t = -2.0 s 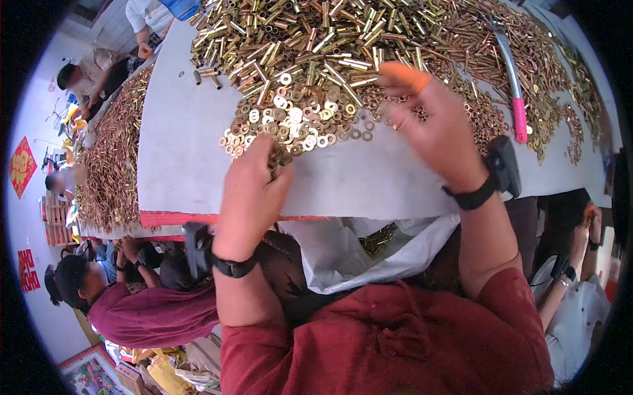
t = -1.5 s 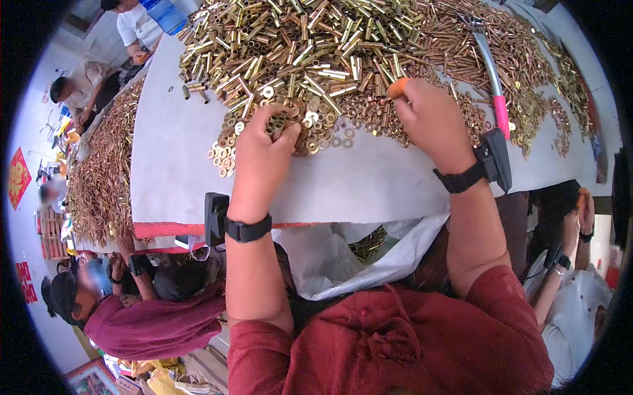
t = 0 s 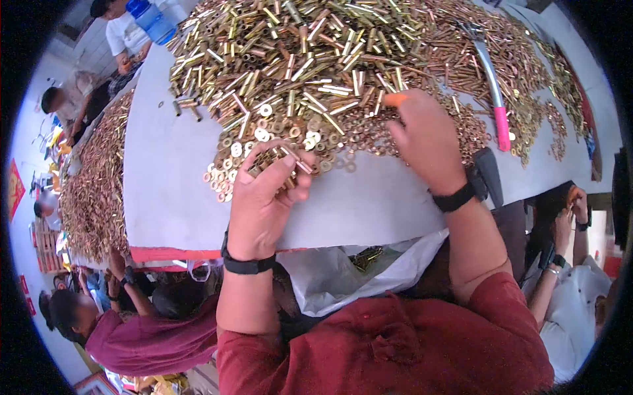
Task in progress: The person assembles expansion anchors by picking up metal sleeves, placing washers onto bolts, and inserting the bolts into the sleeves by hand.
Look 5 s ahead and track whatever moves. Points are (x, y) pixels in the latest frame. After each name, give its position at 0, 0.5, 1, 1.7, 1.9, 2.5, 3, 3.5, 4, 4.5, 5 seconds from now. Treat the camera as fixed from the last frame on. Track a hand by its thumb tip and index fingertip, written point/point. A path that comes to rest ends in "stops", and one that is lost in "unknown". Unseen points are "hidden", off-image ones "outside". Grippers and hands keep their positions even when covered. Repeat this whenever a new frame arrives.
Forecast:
bundle of brass sleeves: (272, 166) (270, 163) (302, 175) (296, 178) (292, 178) (281, 171) (276, 169) (317, 184) (301, 180) (302, 179) (305, 183)
copper-colored anchor bolt: hidden hidden (335, 156) (332, 159) (327, 165) (308, 164) (294, 159) (333, 181) (328, 171) (324, 172) (331, 176)
flat metal washer: hidden hidden hidden hidden hidden hidden (350, 168) (335, 178) (331, 166) hidden hidden
left hand: (288, 156)/(288, 142) (288, 162)/(288, 141) (327, 181)/(320, 168) (316, 183)/(309, 168) (315, 185)/(310, 171) (306, 172)/(303, 158) (301, 168)/(294, 158) (333, 193)/(325, 178) (324, 188)/(318, 177) (319, 184)/(313, 172) (323, 190)/(317, 175)
right hand: (393, 122)/(391, 104) (398, 111)/(398, 96) (353, 149)/(347, 122) (346, 151)/(344, 133) (338, 159)/(336, 141) (318, 191)/(326, 181) (355, 175)/(355, 162) (343, 178)/(338, 167) (343, 165)/(343, 151) (342, 171)/(333, 156) (344, 181)/(338, 166)

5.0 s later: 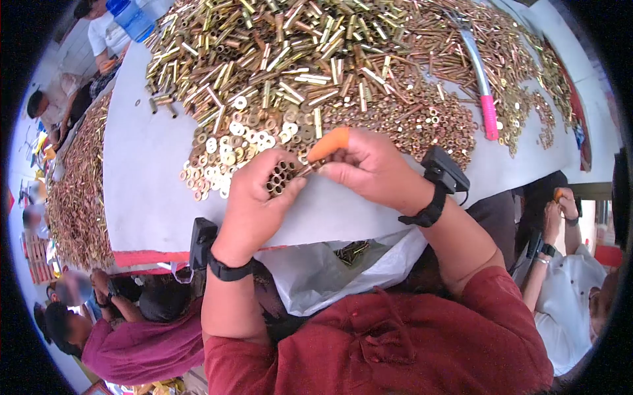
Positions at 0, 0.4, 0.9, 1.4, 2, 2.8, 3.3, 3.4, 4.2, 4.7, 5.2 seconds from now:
bundle of brass sleeves: (282, 178) (287, 183) (284, 174) (279, 169) (277, 166) (293, 174) (270, 166) (275, 169) (230, 160) (236, 161) (270, 170)
copper-colored anchor bolt: (309, 169) (309, 178) (310, 168) (305, 162) (304, 156) (317, 233) stops
copper-colored anchor bolt: hidden hidden hidden hidden hidden hidden (330, 135) (325, 134) (287, 152) (261, 176) (290, 157)
small hex nut: (319, 163) (319, 162) (319, 160) (316, 154) (311, 149) hidden hidden hidden hidden hidden hidden
left hand: (301, 184)/(294, 169) (306, 191)/(301, 176) (304, 182)/(298, 167) (302, 174)/(294, 162) (299, 172)/(291, 160) (322, 181)/(314, 169) (304, 169)/(295, 155) (304, 172)/(295, 158) (248, 144)/(251, 137) (256, 152)/(256, 143) (295, 169)/(287, 163)
right hand: (323, 174)/(316, 159) (322, 177)/(331, 164) (318, 164)/(323, 153) (333, 131)/(324, 140) (331, 131)/(320, 145) (407, 107)/(408, 99) (335, 137)/(321, 102) (330, 138)/(320, 103) (311, 159)/(311, 145) (313, 174)/(314, 151) (340, 166)/(343, 154)

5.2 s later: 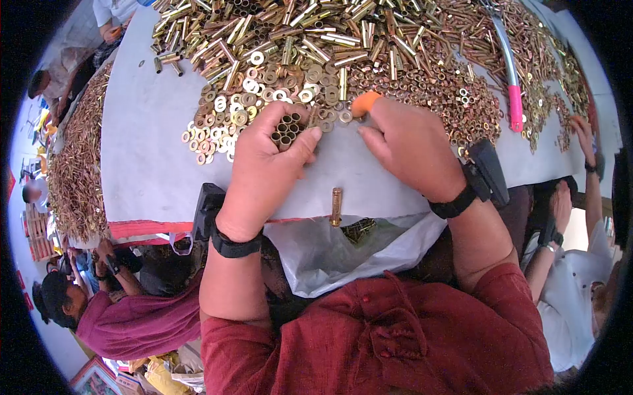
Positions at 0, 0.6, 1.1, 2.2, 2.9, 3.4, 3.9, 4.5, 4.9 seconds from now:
bundle of brass sleeves: (288, 131) (295, 133) (289, 132) (285, 136) (285, 143) (271, 132) (281, 137) (291, 144) (296, 149)
copper-colored anchor bolt: (313, 118) (322, 120) (317, 118) (319, 124) (316, 131) (305, 119) (313, 125) (323, 133) (325, 141)
flat metal washer: hidden (349, 104) (341, 121) (321, 120) (319, 129) (305, 119) (314, 124) hidden hidden
small hex nut: hidden hidden hidden hidden hidden hidden (339, 112) (332, 128) (333, 136)
left hand: (317, 132)/(307, 125) (320, 139)/(310, 129) (316, 137)/(305, 129) (318, 139)/(312, 129) (311, 144)/(305, 128) (300, 135)/(292, 125) (305, 139)/(298, 126) (317, 148)/(312, 130) (320, 153)/(317, 137)
right hand: (367, 133)/(371, 121) (354, 107)/(357, 99) (344, 128)/(351, 118) (332, 128)/(328, 108) (329, 146)/(322, 117) (340, 133)/(341, 116) (344, 118)/(340, 104) (337, 123)/(325, 115) (333, 141)/(342, 125)

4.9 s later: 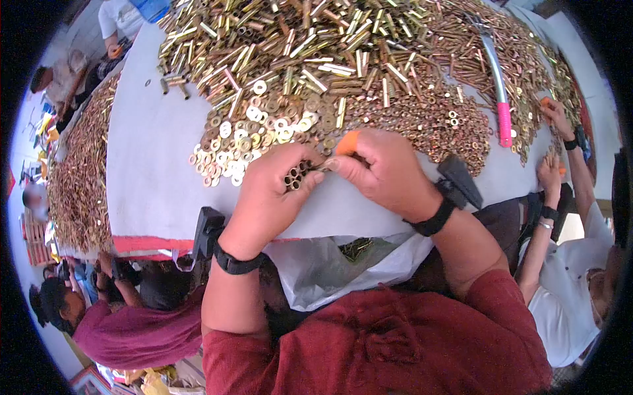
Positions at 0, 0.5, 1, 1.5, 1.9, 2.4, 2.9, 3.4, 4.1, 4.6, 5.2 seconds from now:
bundle of brass sleeves: (297, 175) (290, 162) (297, 162) (296, 162) (295, 161) (293, 160) (305, 175) (293, 151) (292, 152) (280, 144) (268, 142)
copper-colored anchor bolt: (322, 167) (321, 152) (328, 151) (328, 150) (327, 149) (341, 203) (354, 256) hidden hidden hidden hidden
brass anchor sleeve: hidden hidden hidden hidden hidden hidden hidden hidden (314, 143) (311, 142) (298, 137)
small hex nut: (329, 163) (329, 147) (334, 146) (334, 144) (334, 144) hidden hidden hidden hidden hidden hidden
left hand: (318, 179)/(315, 164) (315, 163)/(310, 154) (323, 164)/(318, 155) (322, 164)/(317, 155) (321, 162)/(316, 154) (318, 159)/(314, 152) (322, 183)/(333, 166) (320, 155)/(317, 136) (325, 158)/(310, 145) (309, 140)/(303, 135) (291, 137)/(293, 123)
right hand: (330, 168)/(338, 153) (345, 135)/(334, 134) (344, 139)/(335, 141) (341, 137)/(335, 137) (346, 134)/(336, 139) (342, 146)/(334, 150) (452, 92)/(455, 84) (396, 91)/(392, 77) (327, 143)/(316, 123) (332, 160)/(319, 132) (389, 103)/(385, 81)

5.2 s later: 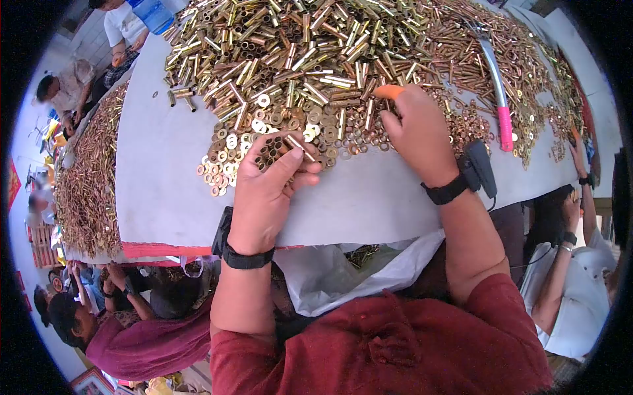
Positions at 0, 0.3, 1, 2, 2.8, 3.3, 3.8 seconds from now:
bundle of brass sleeves: (272, 154) (269, 154) (291, 169) (262, 157) (285, 170) (296, 173) (292, 171)
brass anchor sleeve: (301, 149) (298, 149) (303, 158) (288, 157) hidden hidden hidden
copper-colored anchor bolt: hidden (382, 101) (325, 154) (282, 145) (310, 158) (320, 166) (319, 162)
flat metal washer: hidden hidden hidden (331, 170) (325, 152) (321, 162) hidden
left hand: (294, 149)/(296, 136) (293, 152)/(295, 134) (301, 170)/(305, 150) (289, 152)/(289, 142) (313, 172)/(303, 167) (320, 180)/(314, 171) (317, 178)/(311, 169)
right hand: (388, 113)/(384, 92) (384, 109)/(376, 98) (343, 160)/(338, 149) (335, 179)/(338, 161) (340, 160)/(340, 151) (330, 165)/(327, 152) (356, 153)/(348, 136)

